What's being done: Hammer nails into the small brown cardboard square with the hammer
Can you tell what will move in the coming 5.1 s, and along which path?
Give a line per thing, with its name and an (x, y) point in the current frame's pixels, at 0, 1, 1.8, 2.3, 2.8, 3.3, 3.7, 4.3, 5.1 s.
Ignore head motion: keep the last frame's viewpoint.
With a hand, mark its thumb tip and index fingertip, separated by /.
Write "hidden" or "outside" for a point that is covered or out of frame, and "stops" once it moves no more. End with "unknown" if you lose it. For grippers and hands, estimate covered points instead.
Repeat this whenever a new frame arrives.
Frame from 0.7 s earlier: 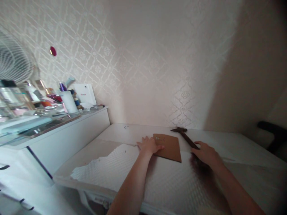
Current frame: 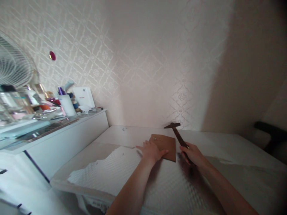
hammer with dark wooden handle: (181, 142) (170, 141) (170, 142) (173, 135) (168, 140) (172, 140) (171, 140) stops
small brown cardboard square: (162, 147) (159, 144) (159, 144) (157, 143) stops
left hand: (168, 149)/(153, 143) (159, 146)/(151, 142) (160, 147)/(151, 143) unknown
right hand: (180, 147)/(179, 147) (175, 152)/(169, 142) (176, 153)/(169, 142) (180, 146)/(178, 138) (174, 150)/(172, 145) (176, 148)/(173, 142) (175, 149)/(172, 142) stops

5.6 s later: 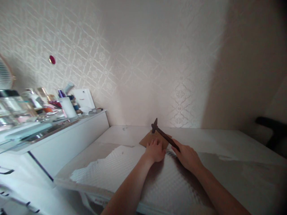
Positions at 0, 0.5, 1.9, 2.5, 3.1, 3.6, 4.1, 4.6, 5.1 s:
hammer with dark wooden handle: (168, 139) (168, 139) (173, 137) stops
small brown cardboard square: (155, 142) (155, 142) (163, 140) stops
left hand: (166, 150)/(162, 141) (167, 150)/(162, 141) (161, 150)/(157, 144) (159, 147)/(157, 144) stops

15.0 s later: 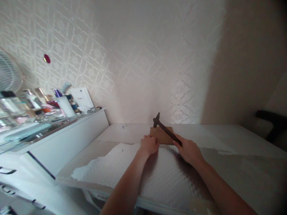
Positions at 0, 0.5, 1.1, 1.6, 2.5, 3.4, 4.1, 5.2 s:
hammer with dark wooden handle: (170, 134) (171, 134) (186, 133) (183, 138) (186, 140) stops
small brown cardboard square: (162, 136) (162, 136) (163, 136) (163, 139) (161, 141) stops
small metal nail: hidden hidden hidden hidden hidden hidden (135, 123) (153, 131)
left hand: (158, 144)/(156, 140) (158, 144)/(155, 141) (158, 144)/(155, 142) (155, 143)/(153, 144) (146, 126)/(147, 126) (125, 126)/(126, 126) (133, 123)/(134, 123) (152, 131)/(153, 130)
right hand: (175, 142)/(173, 135) (176, 141)/(174, 135) (189, 139)/(190, 134) (186, 143)/(188, 138) (168, 146)/(165, 141) stops

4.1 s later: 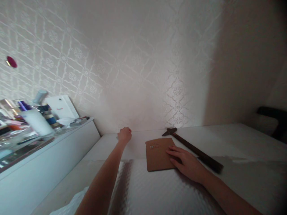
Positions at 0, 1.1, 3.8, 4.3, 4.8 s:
small metal nail: (131, 131) (153, 141) hidden hidden hidden
left hand: (129, 132)/(130, 132) (152, 140)/(153, 139) unknown

